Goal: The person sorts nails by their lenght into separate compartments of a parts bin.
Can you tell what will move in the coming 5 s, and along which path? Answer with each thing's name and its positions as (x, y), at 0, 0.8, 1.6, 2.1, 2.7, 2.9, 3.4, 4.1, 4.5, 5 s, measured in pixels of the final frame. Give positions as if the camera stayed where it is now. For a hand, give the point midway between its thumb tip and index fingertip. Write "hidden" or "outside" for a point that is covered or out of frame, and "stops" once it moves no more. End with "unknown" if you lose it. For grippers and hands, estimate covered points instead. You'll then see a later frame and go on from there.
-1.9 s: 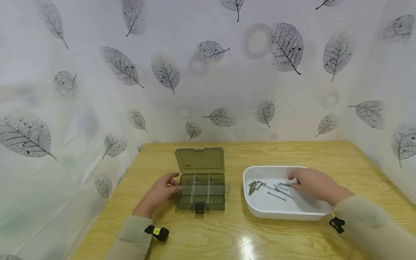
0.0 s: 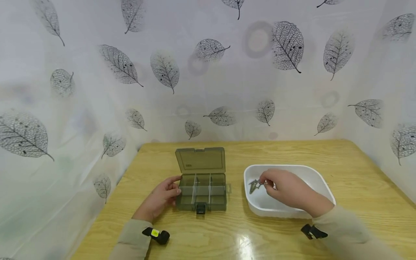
gray steel nail: (262, 183) (220, 188) (214, 200) stops
long gray steel nail: (285, 186) (285, 186) (285, 186) (285, 186) (285, 186) (285, 186) (285, 189) (285, 188) (279, 184) (255, 181)
right hand: (264, 186) (222, 190) (228, 189) (256, 189) (283, 187) (287, 188) (288, 190) (288, 189) (280, 187) (255, 183)

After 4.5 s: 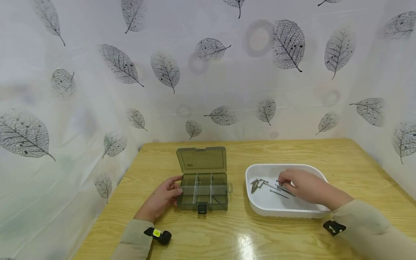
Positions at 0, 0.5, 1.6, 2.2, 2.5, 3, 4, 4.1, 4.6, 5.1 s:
long gray steel nail: (281, 183) (257, 181) (215, 176) (214, 180) stops
gray steel nail: (284, 191) hidden hidden hidden hidden hidden (283, 189) (283, 189) (284, 190) (277, 184)
right hand: (282, 186) (256, 183) (216, 176) (221, 177) (231, 179) (254, 182) (285, 190) (286, 190) (286, 190) (278, 187)

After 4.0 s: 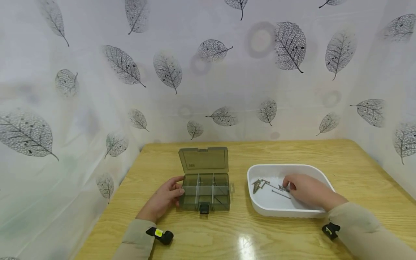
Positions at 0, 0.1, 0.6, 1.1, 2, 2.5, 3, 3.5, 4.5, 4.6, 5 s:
gray steel nail: (285, 189) (285, 189) (285, 190) (278, 185) (236, 185) (220, 189) (221, 195) stops
right hand: (287, 191) (287, 190) (288, 191) (280, 187) (237, 186) (220, 189) (226, 187) (247, 184) (285, 187) (287, 188) (288, 189)

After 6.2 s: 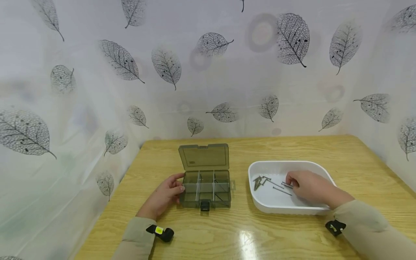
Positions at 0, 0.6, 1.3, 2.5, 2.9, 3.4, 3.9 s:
long gray steel nail: (287, 185) (270, 180) (229, 173) (218, 181) stops
right hand: (291, 187) (270, 179) (230, 172) (241, 173) (260, 177) (283, 184) (287, 187)

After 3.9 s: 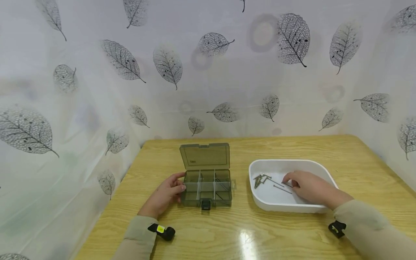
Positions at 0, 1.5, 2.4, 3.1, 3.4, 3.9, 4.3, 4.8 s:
gray steel nail: (287, 185) (278, 182) (234, 184) (223, 194) stops
right hand: (288, 186) (280, 184) (232, 185) (225, 184) (233, 182) (254, 180) (272, 182) (281, 186)

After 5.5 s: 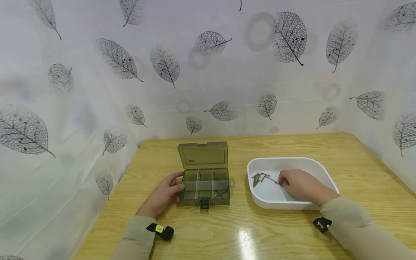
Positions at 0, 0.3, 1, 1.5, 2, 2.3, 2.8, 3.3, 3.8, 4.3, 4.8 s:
long gray steel nail: (281, 184) (281, 184) (277, 181) (262, 174) (232, 169) (223, 168) (220, 178) stops
right hand: (283, 185) (283, 185) (280, 182) (264, 176) (232, 170) (223, 169) (226, 169) (246, 171) (268, 177) (273, 183) (275, 188)

